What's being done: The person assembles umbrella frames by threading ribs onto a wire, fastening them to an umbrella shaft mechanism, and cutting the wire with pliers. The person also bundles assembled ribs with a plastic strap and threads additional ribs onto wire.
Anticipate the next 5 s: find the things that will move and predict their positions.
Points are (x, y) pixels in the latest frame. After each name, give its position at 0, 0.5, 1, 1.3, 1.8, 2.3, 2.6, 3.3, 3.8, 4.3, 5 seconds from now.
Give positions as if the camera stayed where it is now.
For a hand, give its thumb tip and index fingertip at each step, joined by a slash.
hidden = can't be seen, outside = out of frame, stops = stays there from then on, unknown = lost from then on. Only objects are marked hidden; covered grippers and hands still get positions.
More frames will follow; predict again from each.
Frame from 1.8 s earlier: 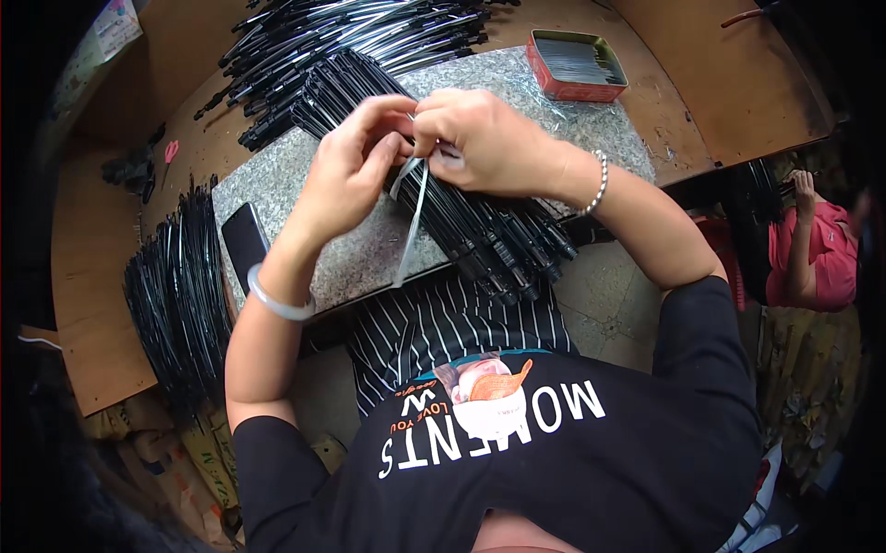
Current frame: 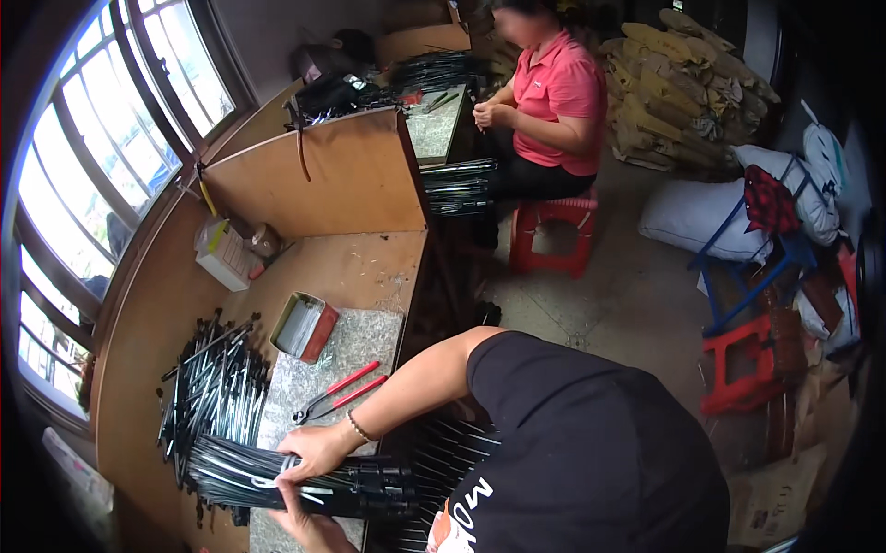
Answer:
bundle of black umbrella frames: (298, 482) (247, 486) outside hidden outside outside stops
white plastic strap: (284, 487) (293, 525) outside hidden outside outside hidden hidden hidden hidden hidden
left hand: (270, 479)/(278, 465) (326, 491)/(254, 510) unknown
right hand: (282, 485)/(284, 464) (297, 519)/(248, 468) unknown

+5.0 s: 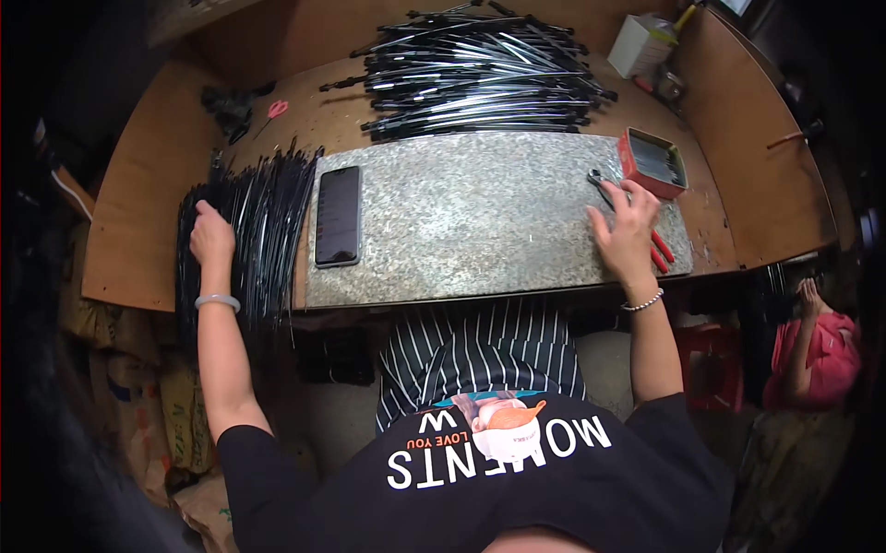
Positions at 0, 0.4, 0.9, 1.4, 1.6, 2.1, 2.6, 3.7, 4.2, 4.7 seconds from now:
bunch of black umbrella ribs: hidden (291, 29) (523, 135) (491, 242) (488, 239) (523, 204) (529, 218) (543, 185) (515, 170) (442, 113)
left hand: (218, 211)/(208, 214) (300, 78)/(316, 64) (516, 213)/(507, 191) (494, 325)/(505, 349) (489, 327)/(492, 358) (498, 313)/(501, 344) (527, 346)/(523, 362) (517, 119)/(462, 8) (484, 61)/outside (417, 27)/outside
right hand: (593, 211)/(607, 186) (441, 220)/(457, 101) (482, 83)/(480, 91) (538, 185)/(555, 157) (559, 229)/(562, 203) (528, 301)/(531, 320) (525, 299)/(510, 296) (577, 314)/(553, 260) (567, 288)/(553, 244) (607, 258)/(619, 228)

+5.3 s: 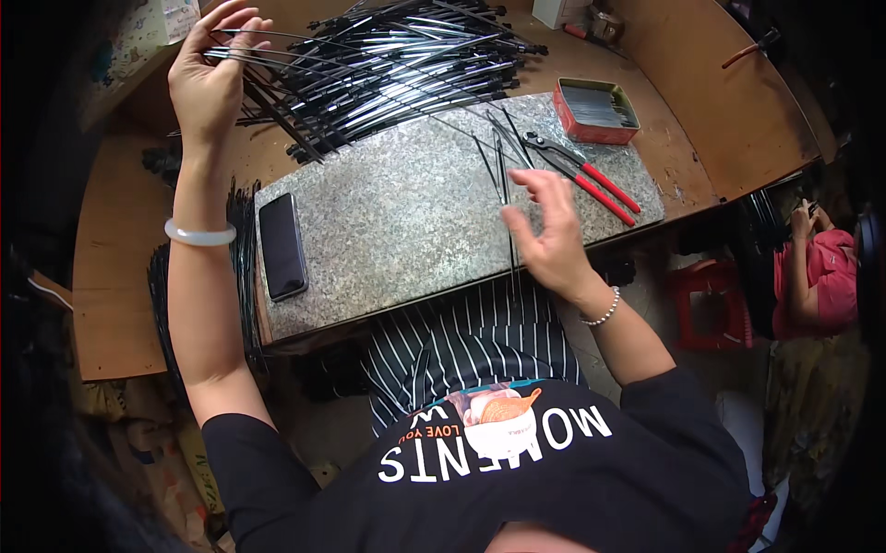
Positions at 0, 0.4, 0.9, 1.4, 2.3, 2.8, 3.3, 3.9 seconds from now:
bunch of black umbrella ribs: (270, 90) (347, 133) (443, 167) (686, 261) (478, 130) (420, 123) (412, 126) (415, 134)
single black umbrella rib: hidden hidden hidden hidden hidden hidden (250, 330) (284, 380)
left hand: (264, 23)/outside (319, 39)/(318, 7) (467, 59)/outside (563, 292)/(566, 291) (575, 331)/(559, 345) (280, 355)/(267, 364) (265, 366)/(277, 385) (333, 486)/(342, 506)
right hand: (512, 205)/(518, 169) (620, 156)/(589, 172) (530, 265)/(466, 243) (683, 157)/(633, 132) (545, 179)/(494, 164) (472, 149)/(428, 136) (447, 167)/(415, 148) (442, 173)/(410, 153)

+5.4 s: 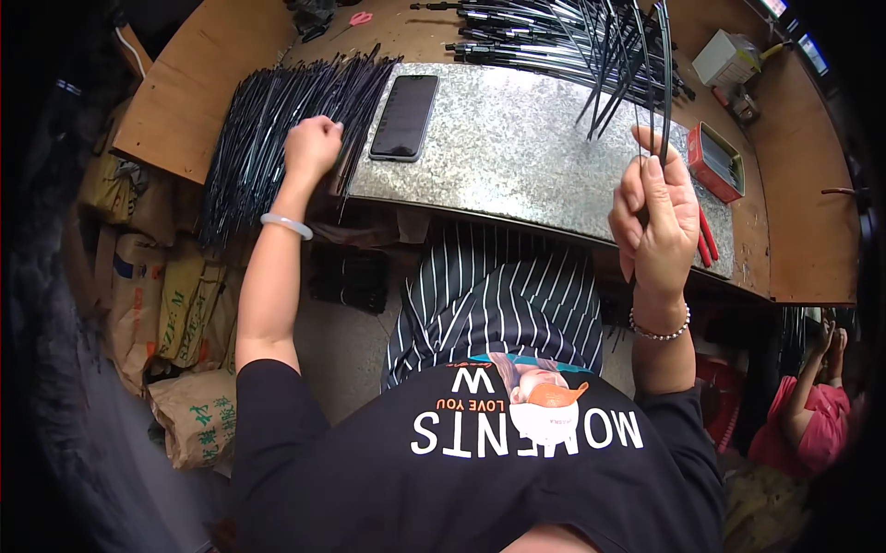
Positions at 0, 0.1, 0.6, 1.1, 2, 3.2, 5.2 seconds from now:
bunch of black umbrella ribs: (651, 111) (653, 104) (613, 94) (632, 126) (625, 184) (614, 185) (625, 189)
single black umbrella rib: (346, 138) (341, 124) (493, 90) hidden hidden hidden hidden
left hand: (337, 123)/(330, 128) (333, 113)/(331, 122) (502, 169)/(506, 179) (634, 82)/outside (665, 110)/(667, 126) (617, 180)/(651, 189) (621, 198)/(661, 210)
right hand: (650, 159)/(630, 127) (653, 155)/(633, 125) (615, 141)/(599, 117) (653, 207)/(622, 173) (611, 274)/(604, 268) (610, 179)/(608, 171) (671, 216)/(677, 204)

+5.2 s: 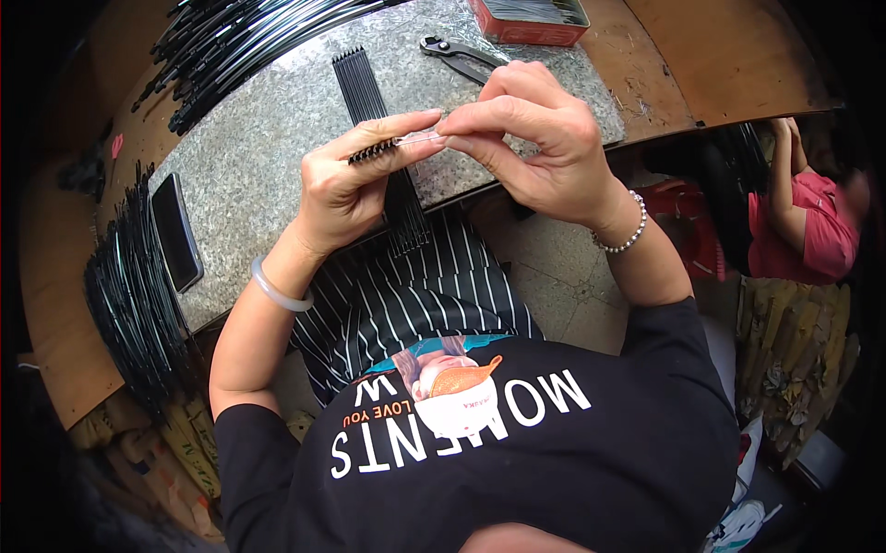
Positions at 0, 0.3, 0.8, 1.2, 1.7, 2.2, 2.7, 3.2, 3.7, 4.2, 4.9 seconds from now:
bunch of black umbrella ribs: (381, 152) (383, 152) (383, 151) (383, 151) (395, 157) (401, 180) (405, 285) (345, 321) stops
thin metal wire: (422, 134) (422, 134) (411, 144) (404, 151) (401, 189) (476, 247) (445, 357) (297, 452) (302, 452) (301, 452) (294, 449)
thin metal wire: hidden hidden hidden hidden hidden hidden hidden (441, 183) (439, 188) (426, 189) (418, 189)
left hand: (391, 158)/(444, 143) (392, 157)/(445, 142) (395, 163)/(441, 150) (398, 168)/(437, 154) (401, 192)/(411, 145) (410, 253)/(447, 174) (451, 338)/(434, 250) (371, 398)/(368, 333) (372, 398)/(367, 335) (369, 402)/(367, 339) (357, 395)/(362, 329)
right hand: (459, 144)/(452, 129) (457, 142)/(450, 128) (450, 146)/(432, 131) (439, 155)/(420, 133) (423, 198)/(414, 178) (517, 3)/outside (525, 20)/(528, 10) (470, 196)/(462, 185) (468, 200)/(462, 189) (458, 205)/(449, 194) (450, 208)/(438, 196)

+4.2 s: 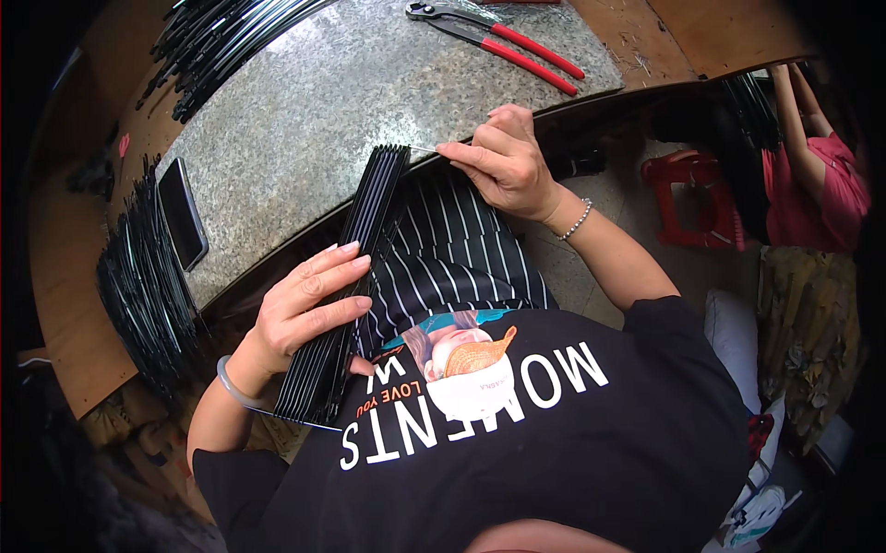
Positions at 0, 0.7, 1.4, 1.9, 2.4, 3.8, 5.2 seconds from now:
bunch of black umbrella ribs: (343, 283) (339, 280) (345, 285) (268, 348) (391, 186) (376, 149) (304, 158)
thin metal wire: (298, 420) (291, 417) (281, 416) (183, 450) (372, 159) (322, 86) (251, 114)
thin metal wire: (424, 149) (416, 150) (407, 159) (398, 195) hidden hidden hidden
left hand: (370, 368)/(365, 299) (359, 361)/(361, 289) (357, 373)/(361, 302) (325, 413)/(338, 301) (247, 57)/(243, 43) unknown
right hand: (458, 163)/(447, 152) (450, 167)/(436, 153) (442, 170)/(417, 155) (451, 256)/(395, 156) (381, 223)/(366, 211) (364, 203)/(352, 194) (290, 208)/(288, 213)

